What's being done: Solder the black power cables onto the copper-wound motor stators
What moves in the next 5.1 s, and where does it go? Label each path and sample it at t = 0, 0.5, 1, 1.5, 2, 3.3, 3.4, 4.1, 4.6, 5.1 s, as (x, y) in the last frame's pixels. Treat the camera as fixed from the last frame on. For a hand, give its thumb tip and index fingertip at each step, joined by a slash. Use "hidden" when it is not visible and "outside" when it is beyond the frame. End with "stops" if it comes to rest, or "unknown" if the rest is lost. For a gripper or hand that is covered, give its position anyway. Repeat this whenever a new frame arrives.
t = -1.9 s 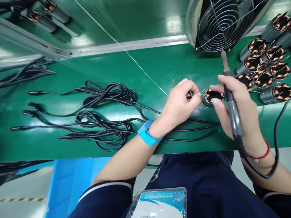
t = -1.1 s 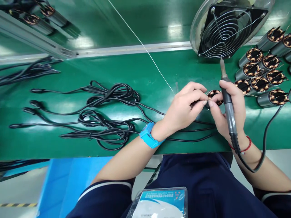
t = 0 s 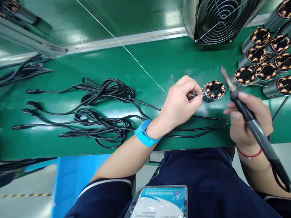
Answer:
soldering iron: (250, 120) (250, 136) (249, 135) (241, 111) (236, 101) (223, 94) (222, 95) (232, 91) (243, 80) (235, 94)
copper-wound motor stator: (214, 91) (214, 91) (214, 91) (214, 91) (215, 90) (211, 94) (211, 95) (208, 90) (176, 66) (176, 66)
copper-wound motor stator: (242, 77) (242, 77) (242, 77) (242, 77) (242, 77) (242, 77) (242, 77) (242, 77) (237, 77) (221, 79)
left hand: (196, 95)/(199, 99) (195, 95)/(198, 99) (196, 94)/(199, 98) (196, 95)/(200, 98) (197, 96)/(199, 92) (202, 86)/(197, 93) (204, 86)/(200, 93) (196, 76)/(199, 84) (193, 73)/(200, 85) (200, 88)/(199, 91)
right hand: (228, 112)/(241, 93) (226, 127)/(228, 117) (226, 126)/(229, 114) (220, 108)/(225, 84) (218, 98)/(214, 78) (206, 99)/(205, 77) (205, 99)/(203, 79) (218, 86)/(216, 71) (232, 82)/(236, 65) (223, 91)/(220, 75)

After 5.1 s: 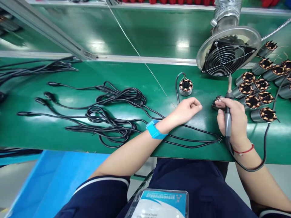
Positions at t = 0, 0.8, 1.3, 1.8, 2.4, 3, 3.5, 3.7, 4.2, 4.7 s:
soldering iron: (228, 115) (216, 111) (220, 117) (221, 116) (224, 113) (248, 115) (245, 114) (245, 114) (244, 115) (237, 118)
copper-wound motor stator: (218, 103) (207, 100) (211, 112) (212, 113) (215, 111) (217, 109) stops
black power cable: (122, 97) (122, 97) (122, 97) (122, 97) (124, 97) (126, 96) stops
left hand: (202, 106)/(200, 108) (197, 103)/(197, 103) (204, 104)/(205, 108) (207, 111)/(204, 116) (206, 116)/(206, 123) (210, 127)/(205, 127) (210, 122)/(207, 123) (212, 118)/(203, 117) (211, 108)/(205, 106) (218, 116)/(212, 107)
right hand: (219, 111)/(218, 100) (214, 111)/(207, 99) (209, 120)/(208, 104) (207, 119)/(209, 105) (209, 117)/(214, 101) (227, 111)/(234, 97) (225, 113)/(232, 97) (224, 112)/(233, 97) (223, 112)/(230, 98) (215, 118)/(225, 101)

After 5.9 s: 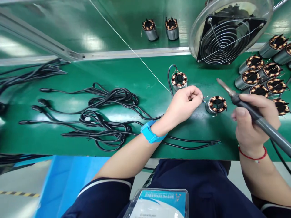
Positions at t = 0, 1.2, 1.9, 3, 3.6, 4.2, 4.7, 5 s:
soldering iron: (255, 115) (248, 125) (248, 126) (244, 112) (227, 110) (243, 116) (246, 143) (244, 142)
black power cable: (114, 99) (119, 98) (119, 98) (117, 98) (111, 98) (112, 100) (120, 101) (122, 101)
left hand: (199, 98)/(201, 101) (198, 97)/(201, 100) (198, 96)/(201, 99) (199, 97)/(202, 100) (200, 98)/(199, 100) (200, 106)/(203, 109) (199, 103)/(201, 108) (200, 103)/(202, 107)
right hand: (233, 109)/(237, 94) (233, 115)/(230, 112) (231, 116)/(229, 113) (229, 109)/(237, 86) (211, 105)/(213, 85) (226, 109)/(232, 88) (228, 133)/(228, 127) (226, 133)/(227, 127)

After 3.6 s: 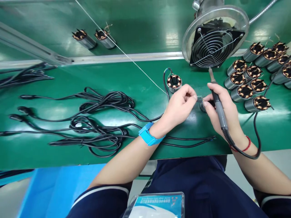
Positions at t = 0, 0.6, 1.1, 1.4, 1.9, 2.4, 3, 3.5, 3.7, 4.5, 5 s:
soldering iron: (219, 107) (233, 111) (236, 134) (235, 134) (234, 131) (234, 135) (235, 115) (235, 134) (234, 134) (231, 123) (223, 113)
black power cable: (109, 101) (111, 103) (119, 103) (121, 103) (121, 103) (119, 104) (120, 103) (119, 103) (120, 103) (121, 102) (121, 101)
left hand: (195, 98)/(194, 99) (195, 105)/(198, 108) (194, 103)/(196, 107) stops
right hand: (205, 104)/(206, 86) (218, 106)/(222, 88) (221, 128)/(221, 122) (219, 128)/(220, 122) (219, 126)/(220, 120) (219, 129)/(219, 123) (217, 110)/(220, 91) (224, 129)/(221, 123) (220, 127)/(218, 122) (219, 122)/(226, 106) (209, 108)/(207, 93)

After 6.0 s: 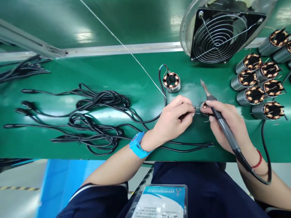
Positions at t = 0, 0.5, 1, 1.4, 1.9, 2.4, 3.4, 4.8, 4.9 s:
soldering iron: (222, 122) (223, 114) (239, 141) (242, 152) (241, 154) (234, 135) (217, 115) (226, 115) (235, 117)
copper-wound motor stator: (206, 108) (206, 106) (209, 109) (209, 109) (209, 109) (209, 111) (206, 113) (203, 107) (187, 100)
black power cable: (104, 100) (99, 101) (100, 106) (101, 108) (102, 108) (102, 109) (92, 104) (91, 101) (90, 101)
left hand: (190, 112)/(195, 115) (191, 112)/(195, 115) (195, 111)/(197, 115) (196, 110)/(197, 114) (197, 109)/(196, 114) (199, 109)/(197, 113) (194, 107)/(190, 110) (186, 97)/(186, 105) (174, 88)/(176, 87)
right hand: (210, 117)/(206, 100) (208, 111)/(204, 97) (225, 134)/(231, 122) (226, 140)/(225, 137) (226, 141)/(225, 138) (220, 131)/(234, 114) (203, 115)/(203, 99) (213, 110)/(213, 96) (219, 111)/(222, 96)

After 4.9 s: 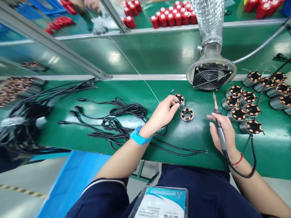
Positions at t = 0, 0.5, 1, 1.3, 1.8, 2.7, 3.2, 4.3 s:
soldering iron: (220, 129) (224, 131) (224, 129) (220, 129) (218, 127) (213, 132) (220, 130) (232, 133)
copper-wound motor stator: (180, 100) (176, 78) (194, 51) (184, 49) stops
copper-wound motor stator: (187, 114) (178, 87) (196, 57) (186, 57) stops
copper-wound motor stator: (236, 114) (236, 114) (236, 114) (236, 114) (236, 114) (236, 114) (236, 114) (213, 122)
black power cable: (127, 110) (117, 109) (125, 99) (133, 103) (117, 52) (140, 52) stops
black power cable: (117, 131) (117, 131) (117, 131) (117, 131) (117, 131) (117, 131) (118, 135) (125, 136)
left hand: (179, 105)/(181, 105) (178, 84)/(178, 82) (187, 58)/(180, 42) (131, 89)/(124, 93) (107, 53)/(106, 42) (201, 132)/(196, 134) (172, 155)/(173, 145) (201, 141)/(199, 139)
right hand: (210, 125)/(210, 114) (214, 126)/(215, 115) (215, 124)/(215, 112) (211, 130)/(208, 120) (210, 128)/(209, 120) (202, 130)/(202, 119) (209, 128)/(209, 116) (223, 129)/(218, 122)

